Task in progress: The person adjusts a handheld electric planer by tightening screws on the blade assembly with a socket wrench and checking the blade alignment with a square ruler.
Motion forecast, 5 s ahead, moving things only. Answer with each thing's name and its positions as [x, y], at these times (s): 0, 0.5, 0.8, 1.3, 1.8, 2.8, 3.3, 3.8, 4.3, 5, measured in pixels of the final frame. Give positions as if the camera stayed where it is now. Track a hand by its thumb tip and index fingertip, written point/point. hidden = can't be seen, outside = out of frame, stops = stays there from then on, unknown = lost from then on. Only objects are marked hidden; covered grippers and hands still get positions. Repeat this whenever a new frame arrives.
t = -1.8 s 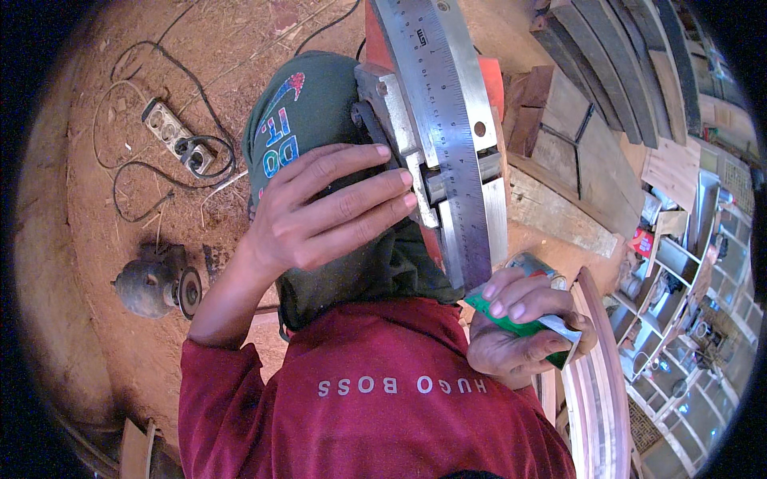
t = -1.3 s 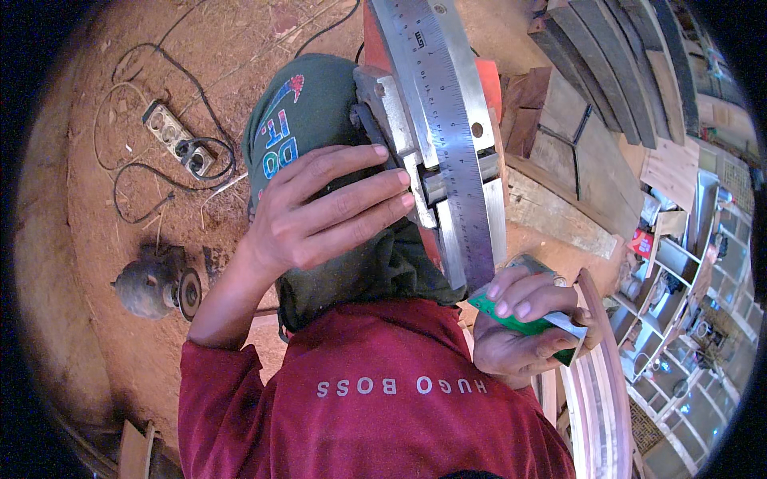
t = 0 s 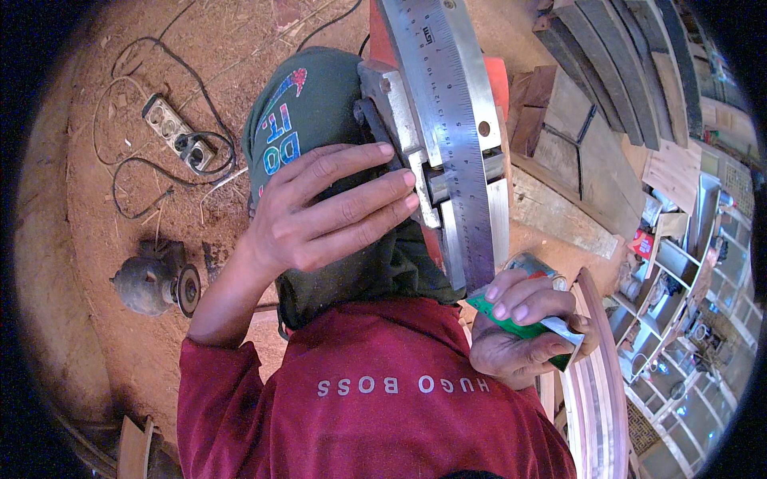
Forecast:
steel square ruler with green handle: [469, 186] [469, 187] [470, 188] [469, 189] [536, 179] [519, 175] [516, 175] [516, 175] [515, 176] [578, 147]
right hand: [558, 369]/[596, 318] [556, 369]/[593, 317] [561, 371]/[594, 319] [560, 371]/[591, 321] [617, 354]/[636, 312] [603, 329]/[609, 280] [601, 323]/[608, 288] [604, 323]/[581, 285] [600, 320]/[604, 290] [602, 192]/[592, 182]

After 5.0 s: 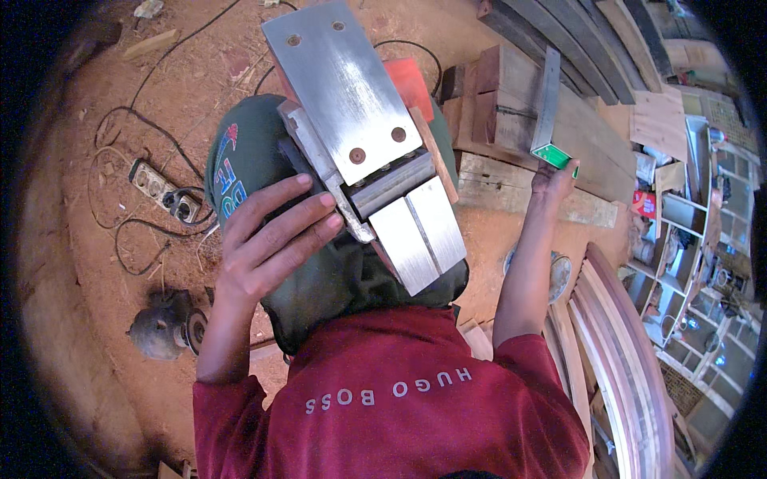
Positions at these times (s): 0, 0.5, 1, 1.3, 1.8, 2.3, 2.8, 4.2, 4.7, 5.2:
steel square ruler with green handle: [545, 122] [543, 105] [542, 118] stops
left hand: [318, 228]/[333, 213] [319, 231]/[334, 216] [315, 232]/[333, 212] [313, 232]/[331, 210] [319, 234]/[333, 218] [326, 239]/[333, 237] [328, 235]/[331, 239] [327, 236]/[314, 200] [312, 230]/[322, 214] [317, 228]/[331, 218]
right hand: [581, 161]/[568, 153] [538, 136]/[545, 126] [444, 173]/[433, 156] [444, 173]/[427, 154] [440, 176]/[435, 159] [435, 173]/[431, 157] [427, 172]/[430, 158] [552, 151]/[558, 160] [448, 175]/[445, 153] [444, 181]/[433, 163]

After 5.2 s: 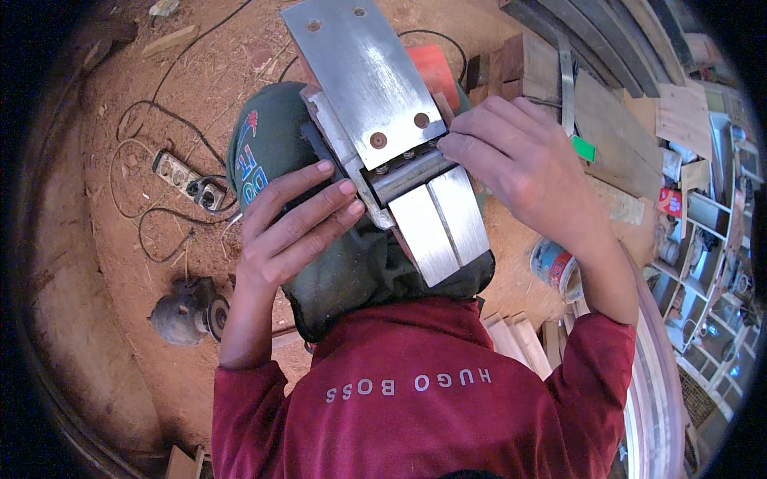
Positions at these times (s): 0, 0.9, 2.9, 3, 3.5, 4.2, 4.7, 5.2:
steel square ruler with green handle: [568, 105] [568, 105] [473, 161] [468, 158] [467, 158] [468, 156] stops
left hand: [341, 212]/[355, 201] [341, 212]/[353, 196] [356, 222]/[347, 186] [357, 223]/[346, 185] [356, 222]/[345, 185] [349, 225]/[346, 188] [337, 220]/[348, 196] [337, 215]/[354, 198]
right hand: [470, 165]/[459, 146] [466, 162]/[458, 142] [591, 308]/[605, 251] [587, 313]/[604, 257] [577, 315]/[595, 260] [578, 307]/[594, 256] [582, 302]/[594, 255] [584, 301]/[596, 251]

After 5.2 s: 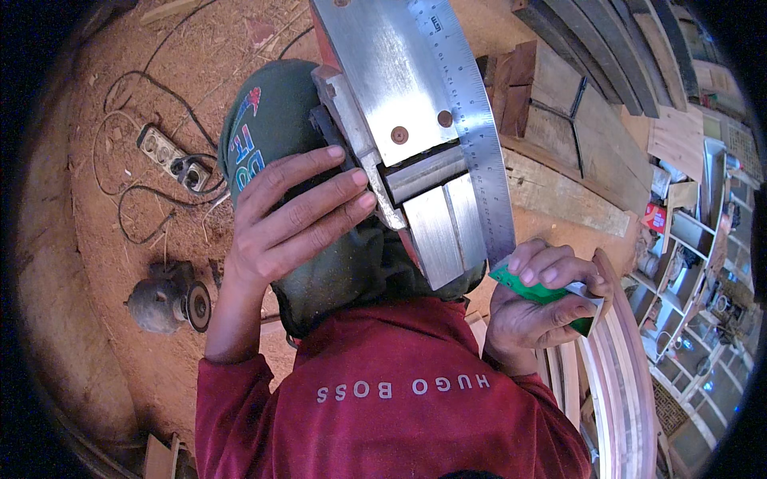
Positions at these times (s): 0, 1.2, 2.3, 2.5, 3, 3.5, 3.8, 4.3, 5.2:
left hand: [338, 209]/[361, 194] [343, 216]/[368, 195] [341, 216]/[366, 197] [337, 212]/[372, 197] [345, 216]/[375, 204] [339, 212]/[373, 202] [339, 214]/[368, 203] [342, 214]/[364, 204] [340, 215]/[364, 193]

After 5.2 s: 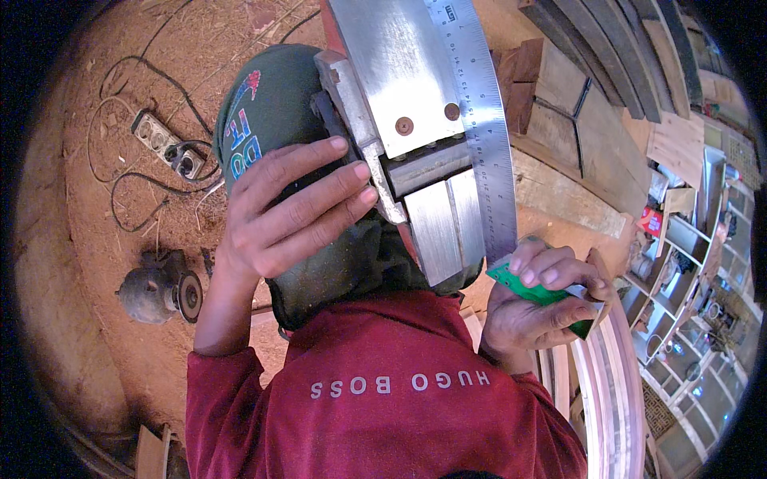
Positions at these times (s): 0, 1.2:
steel square ruler with green handle: [491, 159] [470, 177]
right hand: [588, 321]/[606, 279] [579, 368]/[597, 312]

